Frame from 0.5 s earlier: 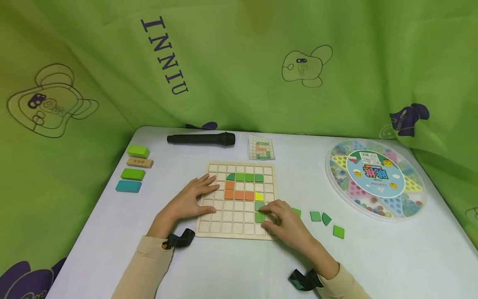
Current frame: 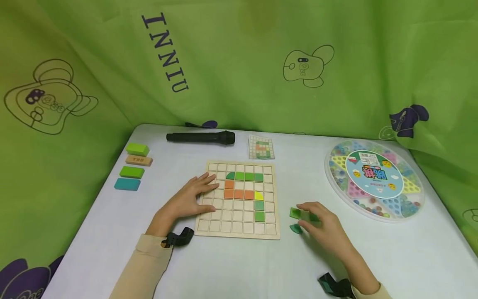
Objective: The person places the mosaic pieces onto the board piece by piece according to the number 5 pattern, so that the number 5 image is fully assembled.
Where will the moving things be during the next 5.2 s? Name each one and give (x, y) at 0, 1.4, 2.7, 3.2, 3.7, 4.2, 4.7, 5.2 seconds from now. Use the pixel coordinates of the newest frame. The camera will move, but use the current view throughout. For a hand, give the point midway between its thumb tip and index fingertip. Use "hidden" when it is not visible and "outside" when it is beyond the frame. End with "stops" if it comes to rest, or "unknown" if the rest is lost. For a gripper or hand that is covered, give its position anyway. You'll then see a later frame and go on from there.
dark green quarter-circle tile: hidden (323, 216) (259, 228) stops
light green square tile: (295, 213) (295, 213) (295, 213) (295, 213) (295, 213) (294, 212) (261, 225) (249, 226)
right hand: (299, 216) (325, 215) (260, 230) (261, 229) (294, 213) (295, 214) (262, 227) (248, 229)

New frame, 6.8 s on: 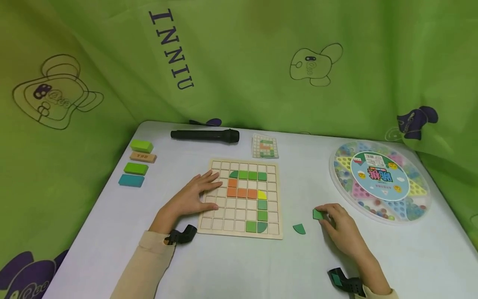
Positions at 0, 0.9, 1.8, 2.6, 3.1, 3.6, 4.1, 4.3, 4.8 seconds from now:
sea-green square tile: (318, 214) (258, 224) (239, 226) stops
dark green quarter-circle tile: (299, 228) (299, 228) (299, 228) (299, 229) (273, 227) (233, 225) (230, 224) stops
right hand: (320, 217) (258, 226) (249, 224) (301, 232) (273, 231) (231, 228) stops

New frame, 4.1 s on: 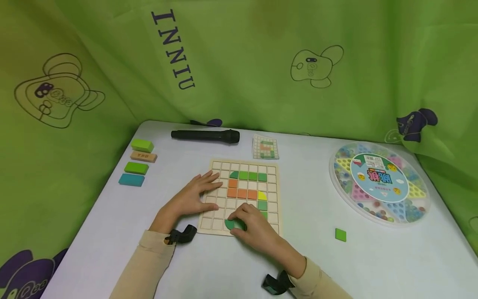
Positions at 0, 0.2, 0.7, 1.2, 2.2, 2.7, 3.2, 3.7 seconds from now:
light green square tile: (341, 235) (341, 235) (341, 235) (341, 235) (340, 232) (293, 223) (242, 215) (230, 214)
right hand: (228, 228) (228, 228) (229, 228) (270, 223) (340, 235) (293, 226) (241, 217) (228, 216)

